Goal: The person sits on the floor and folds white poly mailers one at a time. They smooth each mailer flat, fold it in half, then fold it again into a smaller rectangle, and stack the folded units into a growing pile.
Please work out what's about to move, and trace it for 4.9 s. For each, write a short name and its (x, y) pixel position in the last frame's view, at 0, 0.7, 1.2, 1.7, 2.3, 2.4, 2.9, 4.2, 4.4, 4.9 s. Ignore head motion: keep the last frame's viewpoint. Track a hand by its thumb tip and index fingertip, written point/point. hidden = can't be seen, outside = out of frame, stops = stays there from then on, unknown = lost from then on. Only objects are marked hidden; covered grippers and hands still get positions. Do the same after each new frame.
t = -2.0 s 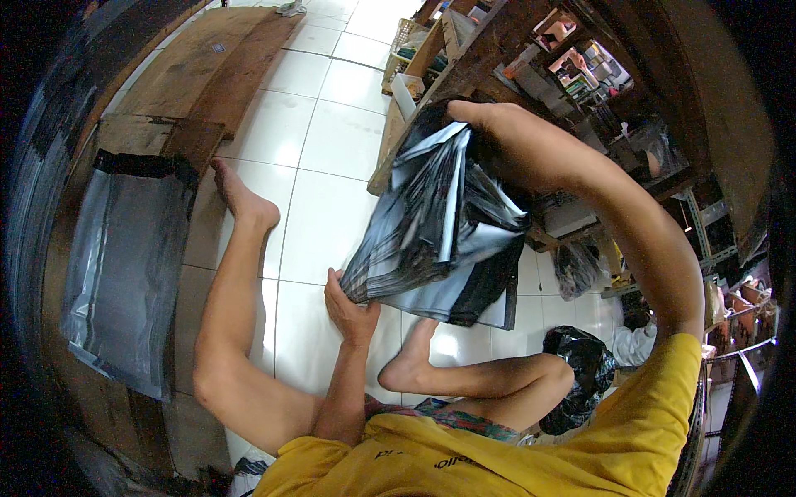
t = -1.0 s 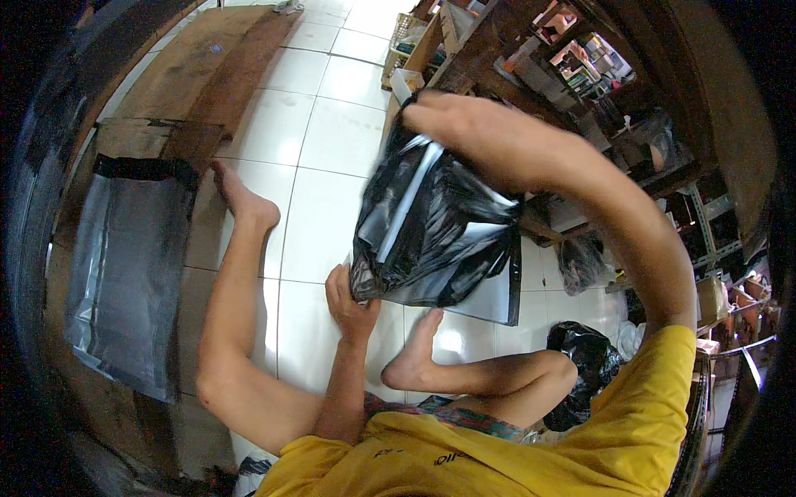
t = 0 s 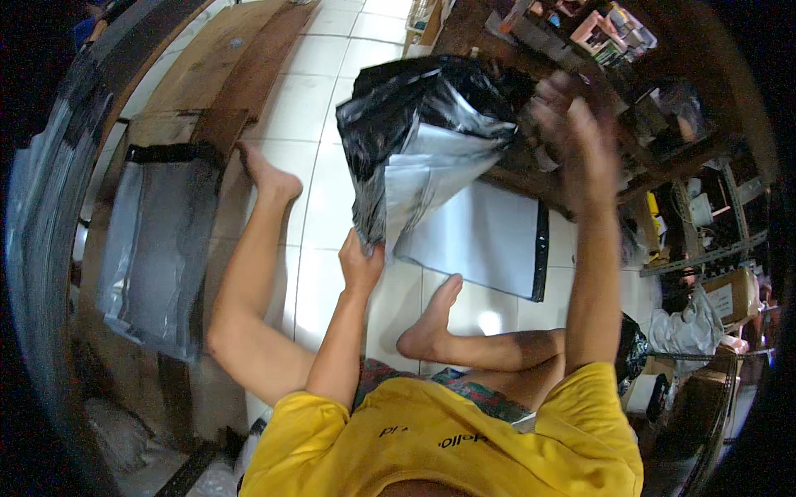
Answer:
bundle of white poly mailers: (417, 143) (334, 227) (344, 257) (328, 265) (347, 254) (338, 263) (360, 241) (358, 251) (359, 250) (357, 215)
left hand: (378, 244)/(369, 232) (363, 253)/(352, 243) (339, 265)/(324, 259) (295, 294)/(291, 290) (340, 265)/(339, 258) (329, 265)/(330, 259) (315, 284)/(308, 272) (305, 270)/(287, 276) (304, 269)/(292, 269) (270, 219)/(254, 210)
right hand: (539, 111)/(547, 79) (354, 239)/(352, 210) (373, 269)/(382, 244) (373, 265)/(403, 239) (377, 268)/(392, 248) (381, 276)/(384, 259) (418, 199)/(412, 184) (422, 219)/(414, 205) (421, 214)/(415, 199) (434, 146)/(424, 129)

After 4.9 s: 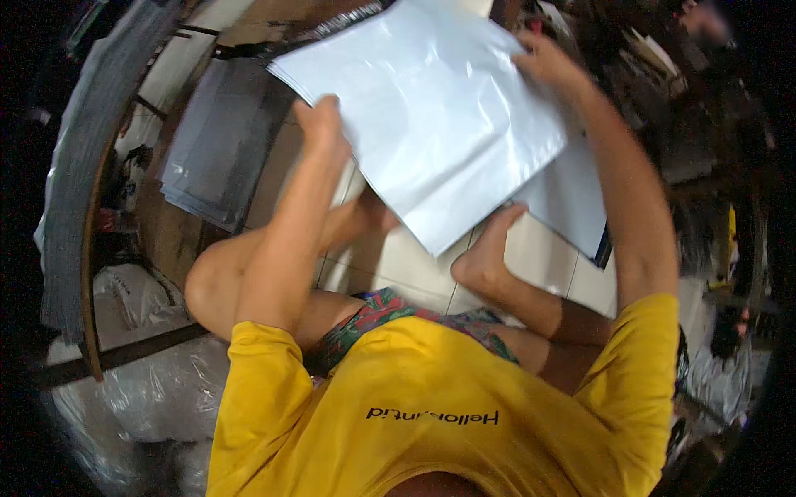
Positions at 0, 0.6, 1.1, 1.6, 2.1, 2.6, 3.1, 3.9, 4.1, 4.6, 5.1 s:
bundle of white poly mailers: (429, 112) (406, 143) (400, 152) (395, 150) (393, 152) (410, 150) (415, 152) (409, 147) (406, 143) (394, 151) (395, 150)
left hand: (338, 94)/(326, 89) (356, 169)/(344, 172) (355, 178)/(334, 186) (331, 161)/(330, 164) (325, 169)/(321, 169) (312, 118)/(293, 110) (333, 125)/(321, 112) (324, 119)/(318, 107) (318, 119)/(319, 110) (307, 140)/(298, 128) (306, 138)/(296, 127)
right hand: (515, 58)/(507, 43) (472, 92)/(464, 81) (465, 112)/(459, 98) (432, 90)/(432, 81) (426, 91)/(416, 73) (509, 181)/(519, 189) (478, 215)/(484, 215) (481, 203)/(497, 194) (485, 195)/(503, 184) (480, 193)/(495, 182) (434, 199)/(458, 175)

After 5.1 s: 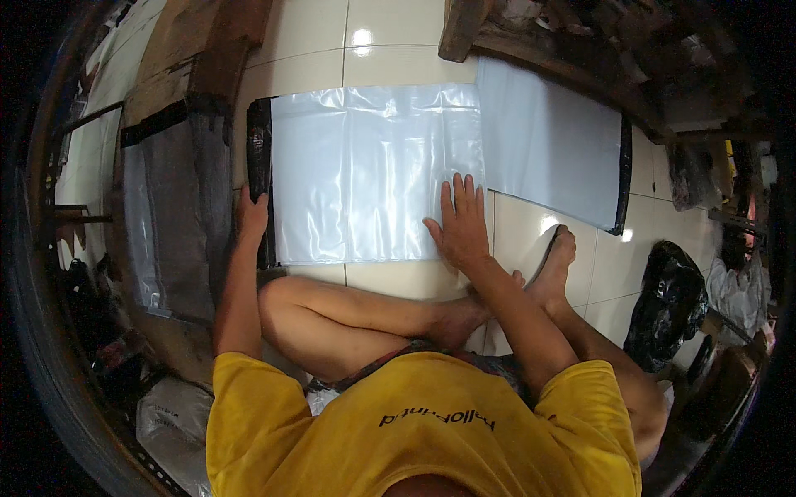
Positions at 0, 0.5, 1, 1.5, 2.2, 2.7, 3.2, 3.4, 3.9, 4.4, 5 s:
bundle of white poly mailers: (367, 174) (364, 172) (364, 172) (364, 172) (364, 172) (364, 172) (364, 172) (364, 172) (373, 175) (376, 172) (353, 162)
left hand: (263, 193)/(245, 182) (324, 180)/(299, 158) (364, 214)/(347, 173) (323, 205)/(304, 168) (447, 138)/(429, 99) (308, 119)/(287, 95) (385, 161)/(380, 134) (437, 232)/(432, 192) (306, 183)/(287, 159) (287, 178)/(264, 167) (286, 185)/(270, 174)
right hand: (431, 219)/(448, 184) (422, 232)/(439, 193) (431, 231)/(448, 193) (435, 148)/(457, 112) (431, 138)/(443, 97) (430, 138)/(448, 96) (416, 239)/(431, 200) (422, 240)/(433, 201) (467, 204)/(483, 183) (478, 179)/(484, 165) (416, 169)/(418, 141)

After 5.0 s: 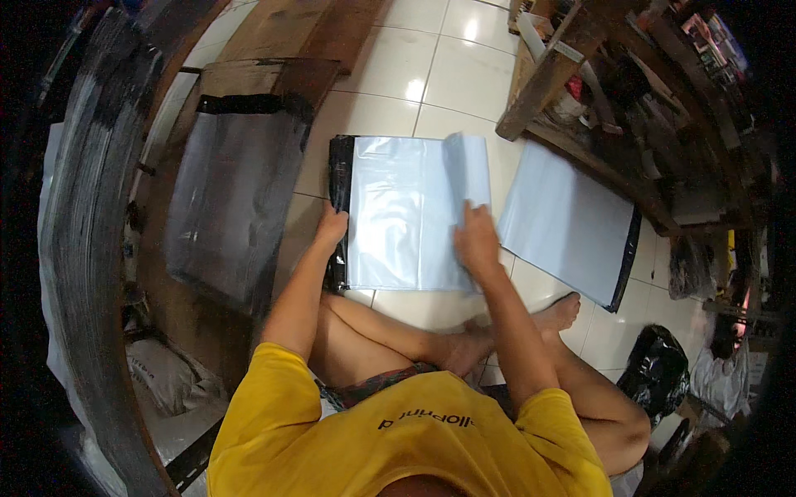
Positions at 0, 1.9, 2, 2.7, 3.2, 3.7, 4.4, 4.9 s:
bundle of white poly mailers: (408, 214) (392, 228) (394, 224) (405, 199) (371, 183) (385, 183) (441, 169) (414, 199)
left hand: (344, 215)/(330, 201) (397, 224)/(384, 219) (398, 222)/(384, 216) (399, 252)/(367, 195) (414, 251)/(365, 206) (419, 253)/(385, 207) (419, 256)/(383, 205) (427, 255)/(386, 202)
right hand: (460, 232)/(467, 210) (406, 209)/(417, 210) (410, 205)/(418, 205) (437, 155)/(436, 118) (309, 206)/(321, 115) (324, 215)/(322, 112) (294, 249)/(277, 142) (338, 159)/(352, 57)

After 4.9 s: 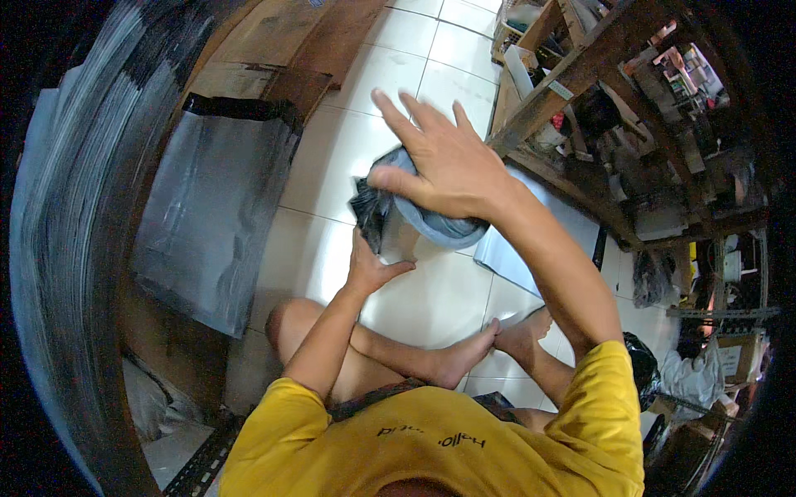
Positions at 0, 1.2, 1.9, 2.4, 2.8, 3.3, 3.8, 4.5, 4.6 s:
bundle of white poly mailers: (417, 214) (406, 223) (412, 200) (407, 212) (428, 205) (430, 196) (423, 201) (434, 188) (432, 187)
left hand: (414, 270)/(373, 217) (412, 269)/(380, 216) (412, 256)/(371, 207) (412, 259)/(385, 212) (410, 256)/(377, 208) (410, 258)/(383, 213) (407, 250)/(387, 219) (384, 241)/(379, 218) (387, 243)/(386, 224)
right hand: (375, 167)/(393, 66) (327, 176)/(346, 68) (371, 191)/(385, 92) (321, 177)/(339, 78) (370, 130)/(398, 48) (390, 126)/(416, 55) (380, 139)/(413, 58) (482, 240)/(511, 200) (418, 270)/(461, 232)

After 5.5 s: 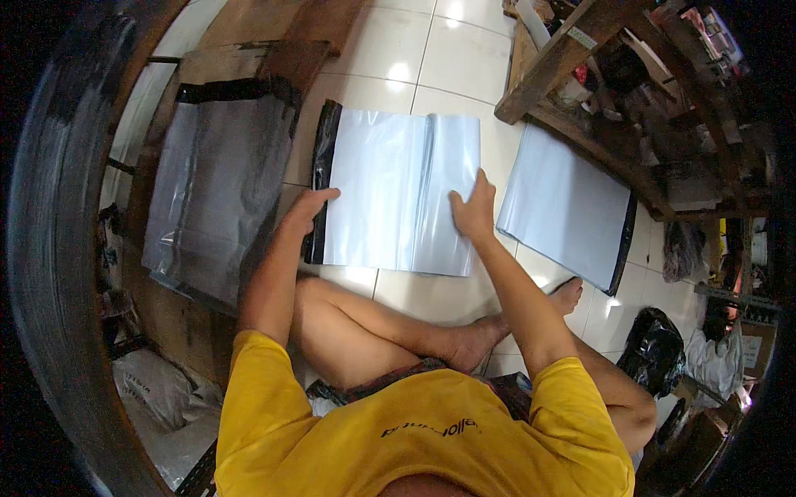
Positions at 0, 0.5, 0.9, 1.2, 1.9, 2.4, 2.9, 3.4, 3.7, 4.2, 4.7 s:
bundle of white poly mailers: (396, 190) (394, 192) (405, 192) (428, 197) (396, 198) (397, 201) (398, 203) (403, 197) (417, 195) stops
flat stack of white poly mailers: (567, 209) (567, 209) (567, 209) (567, 209) (551, 215) (556, 215) (567, 221) (592, 212) stops
left hand: (334, 196)/(327, 199) (330, 202)/(322, 201) (329, 197)/(323, 199) (322, 197)/(316, 195) (297, 201)/(292, 202) (303, 200)/(297, 202) (307, 200)/(300, 203) (314, 201)/(304, 202) (323, 200)/(313, 200) (323, 199)/(317, 200) (313, 188)/(316, 195)
right hand: (452, 193)/(475, 170) (426, 204)/(423, 184) (478, 200)/(482, 191) (515, 209)/(532, 199) (607, 234)/(613, 249) (620, 231)/(616, 234) (635, 238)/(635, 238) (469, 213)/(478, 182) (476, 212)/(476, 192) (451, 216)/(451, 207) (502, 204)/(527, 199)

